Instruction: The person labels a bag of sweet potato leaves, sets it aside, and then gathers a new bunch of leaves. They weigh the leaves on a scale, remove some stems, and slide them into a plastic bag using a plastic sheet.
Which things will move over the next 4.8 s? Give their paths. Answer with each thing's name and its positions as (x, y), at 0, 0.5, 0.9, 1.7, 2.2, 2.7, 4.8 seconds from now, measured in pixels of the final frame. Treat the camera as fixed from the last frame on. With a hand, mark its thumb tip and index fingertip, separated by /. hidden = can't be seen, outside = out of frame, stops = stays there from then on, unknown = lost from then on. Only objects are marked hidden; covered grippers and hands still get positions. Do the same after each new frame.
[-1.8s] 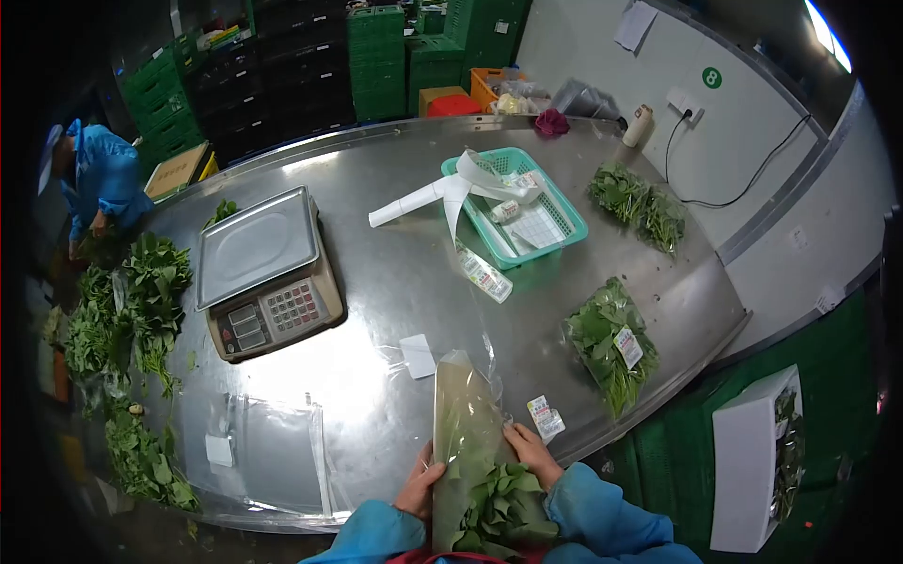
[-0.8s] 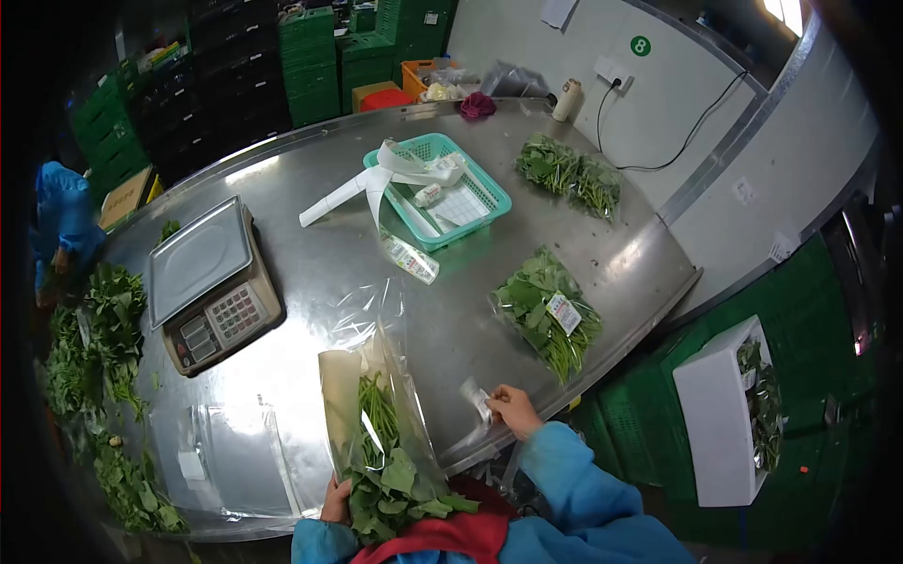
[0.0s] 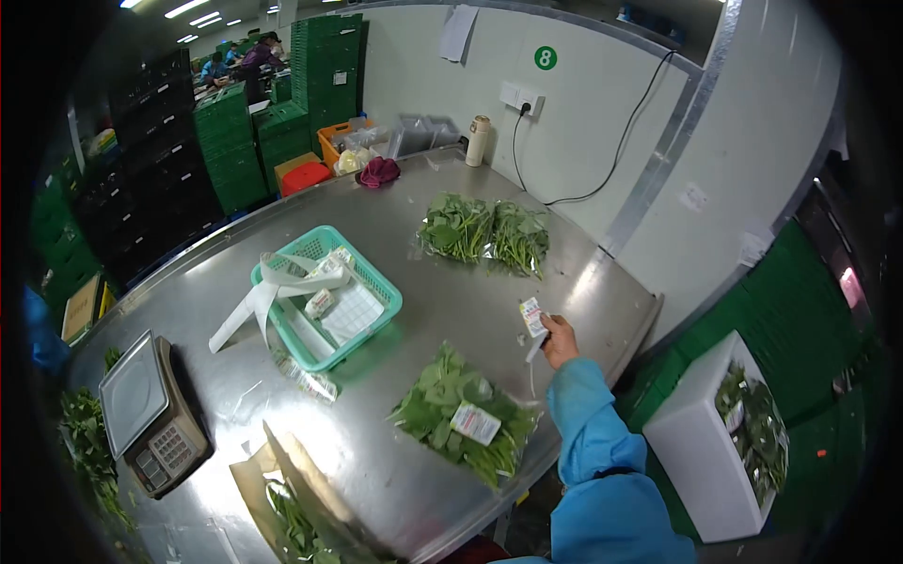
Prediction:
clear bag of sweet potato leaves: (303, 529) (296, 490) (334, 523) outside outside outside outside
translucent plastic sheet: (293, 501) (286, 474) (303, 493) (308, 535) (302, 536) (297, 536) (236, 515)
printed label with backing strip: (532, 316) (477, 269) (492, 274) stops
left hand: (306, 535)/(309, 521) (317, 499)/(317, 493) (320, 542)/(317, 532) outside outside outside outside
right hand: (542, 313)/(541, 313) (480, 262)/(489, 267) (498, 278)/(504, 273) outside/(345, 549) outside outside (213, 528)/(234, 537)

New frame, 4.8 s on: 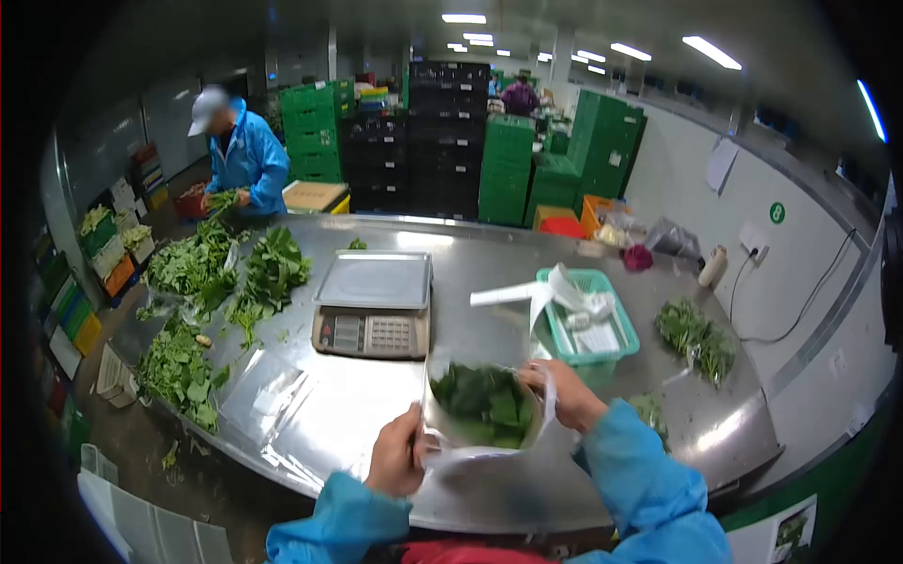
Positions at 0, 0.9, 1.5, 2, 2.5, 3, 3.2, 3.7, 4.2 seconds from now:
clear bag of sweet potato leaves: (483, 405) (482, 404) (459, 394) (449, 486) (446, 478) (434, 488) (435, 490) (431, 493) (426, 494)
translucent plastic sheet: (480, 395) (610, 250) (555, 406) (530, 435) stops
left hand: (411, 405)/(426, 435) (432, 360)/(436, 385) (481, 352)/(466, 377) (406, 552)/(407, 550) (414, 531)/(417, 540) (398, 563)/outside outside stops
right hand: (518, 374)/(527, 388) (807, 142)/(787, 128) (555, 440)/(542, 442) (525, 523)/(519, 525) (511, 510)/(517, 512) (502, 540)/(498, 549) (507, 550)/(507, 554) (511, 558)/(514, 558) outside

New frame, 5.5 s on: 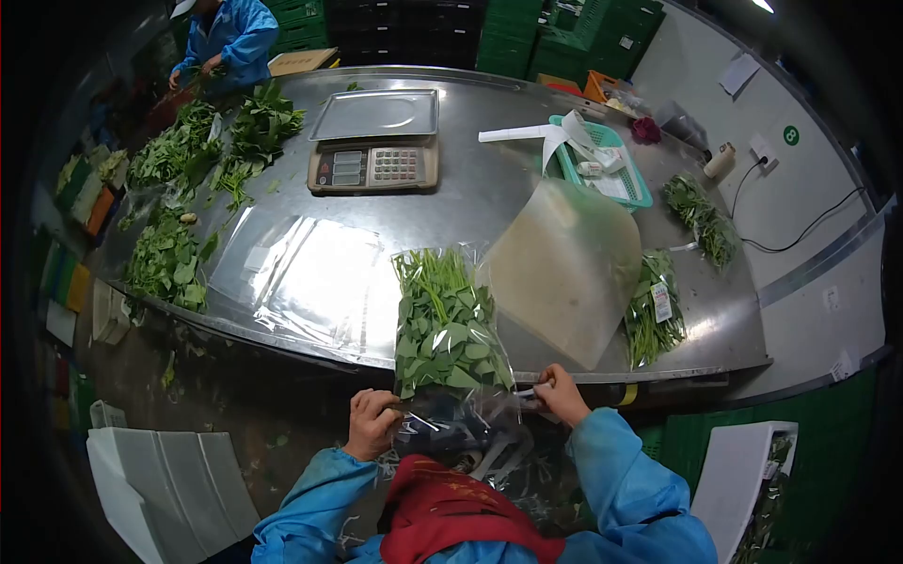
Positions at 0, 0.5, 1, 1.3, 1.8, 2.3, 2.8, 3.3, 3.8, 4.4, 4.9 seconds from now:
clear bag of sweet potato leaves: (447, 327) (450, 325) (448, 236) (456, 271) (438, 363) (442, 366) (487, 314) (693, 338) (688, 324) (654, 266) (654, 266)
left hand: (401, 419)/(398, 416) (397, 420)/(394, 419) (328, 176)/(335, 173) (348, 211)/(359, 226) (383, 406)/(386, 413) (394, 413)/(399, 380) (448, 240)/(473, 253) (654, 308)/(646, 303) (524, 329)/(514, 330) (323, 291)/(311, 285) (254, 234)/(255, 237)
right hand: (532, 386)/(535, 385) (515, 419)/(499, 410) (575, 164)/(547, 171) (558, 205)/(545, 218) (498, 385)/(498, 397) (504, 408)/(486, 371) (548, 310)/(538, 300) (732, 333)/(728, 321) (709, 309)/(708, 316) (542, 241)/(538, 239) (346, 213)/(349, 218)

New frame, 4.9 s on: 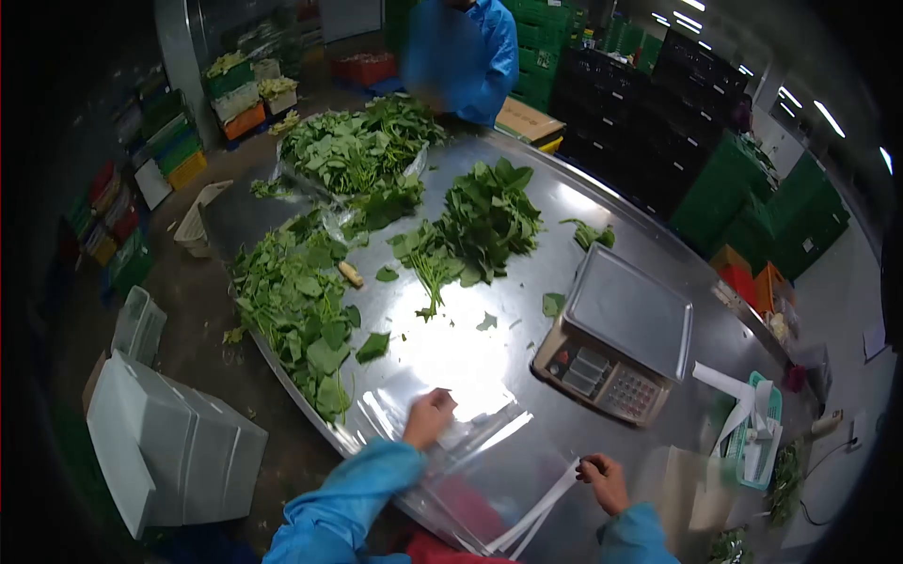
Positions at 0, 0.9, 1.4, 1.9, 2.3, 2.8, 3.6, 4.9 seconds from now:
translucent plastic sheet: (687, 496) (687, 496) (687, 496) (687, 496) (687, 496) (687, 496) (687, 496) (636, 335)
empty clear plastic bags: (480, 465) (511, 454) stops
large bunch of sweet potato leaves: (487, 219) (487, 219) (483, 218) (480, 224) (474, 227) (476, 247) (559, 363) (660, 253)
left hand: (456, 404)/(452, 400) (436, 293)/(438, 294) (520, 268)/(516, 261) (505, 258)/(507, 257) (480, 266)/(483, 265) (484, 318)/(485, 302) (526, 411)/(542, 407) (638, 303)/(636, 299)
right hand: (584, 463)/(581, 462) (550, 245)/(558, 237) (521, 202)/(524, 202) (511, 223)/(512, 233) (490, 261)/(494, 272) (492, 317)/(498, 322) (628, 477)/(620, 461) (649, 377)/(638, 356)

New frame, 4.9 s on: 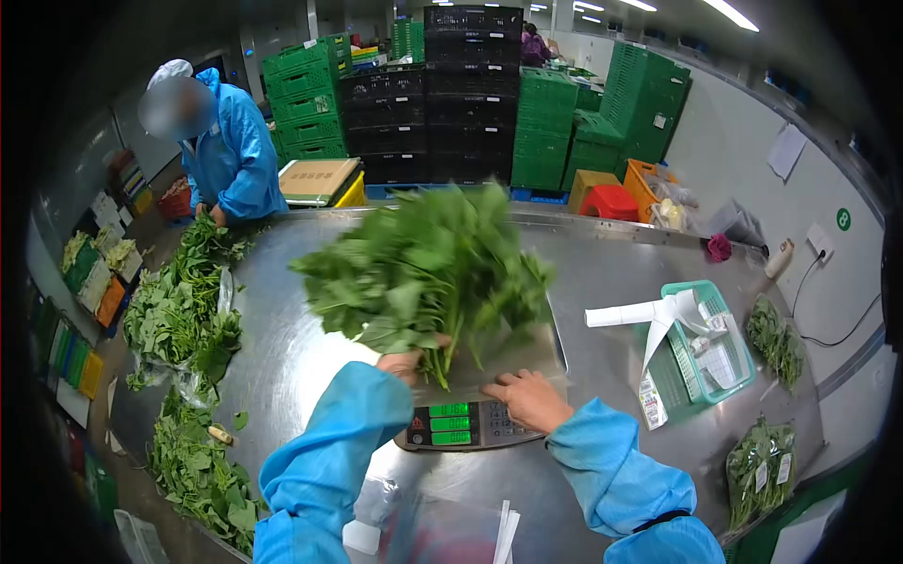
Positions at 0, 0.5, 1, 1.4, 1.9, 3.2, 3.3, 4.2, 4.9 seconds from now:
translucent plastic sheet: (487, 352) (433, 363) stops
large bunch of sweet potato leaves: (430, 275) (452, 305) (434, 307) (431, 305) (428, 307) (452, 300) (448, 300) (460, 305) (459, 330)
small bunch of sweet potato leaves: hidden hidden hidden hidden hidden (406, 279) (403, 279) (364, 279) (310, 274)
left hand: (444, 340)/(445, 332) (450, 337)/(449, 329) (412, 350)/(411, 341) (410, 343)/(408, 334) (409, 353)/(404, 345) (417, 336)/(405, 335) (414, 326)/(414, 328) (384, 317)/(389, 314) (353, 349)/(350, 327)
right hand: (512, 402)/(486, 389) (486, 371)/(499, 373) (450, 366)/(444, 349) (445, 344)/(442, 309) (452, 341)/(452, 304) (459, 340)/(462, 308) (456, 344)/(458, 312) (429, 355)/(422, 335) (360, 341)/(366, 338)

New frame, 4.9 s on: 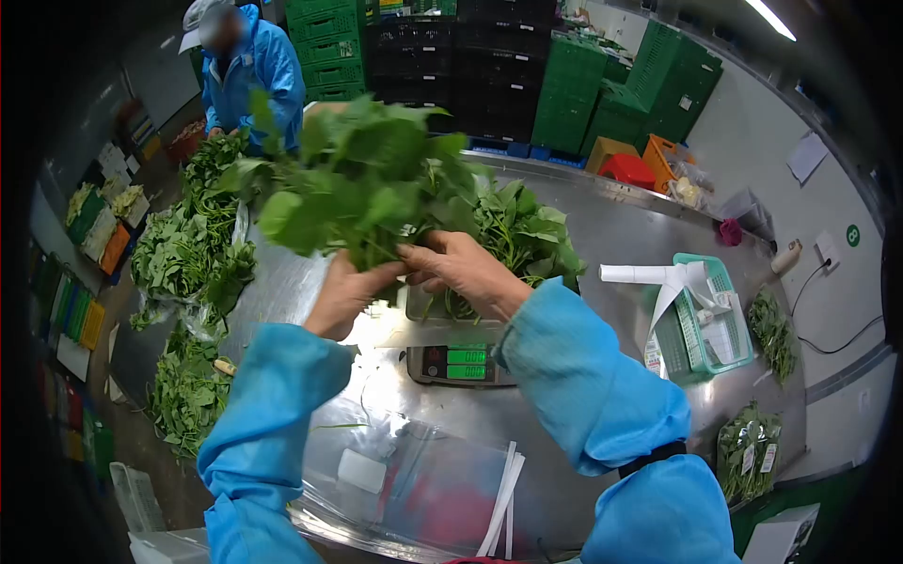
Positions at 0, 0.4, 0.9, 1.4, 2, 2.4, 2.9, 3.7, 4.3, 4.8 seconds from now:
small bunch of sweet potato leaves: (360, 183) (384, 170) (381, 202) (316, 207) (249, 313) (248, 309) (298, 376) (253, 376) (236, 366) (236, 366)
left hand: (396, 260)/(393, 240) (431, 254)/(427, 243) (445, 243)/(443, 240) (291, 242)/(296, 245) (254, 347)/(256, 351) (250, 353)/(253, 358) (308, 435)/(311, 427) (265, 418)/(261, 407) (502, 302)/(520, 292) (393, 281)/(397, 267)
right hand: (408, 250)/(407, 253) (450, 234)/(453, 202) (486, 238)/(492, 223) (537, 178)/(548, 154) (524, 286)/(535, 273) (502, 378)/(496, 379) (337, 442)/(333, 425) (566, 401)/(564, 400) (511, 306)/(518, 300) (607, 318)/(607, 329)

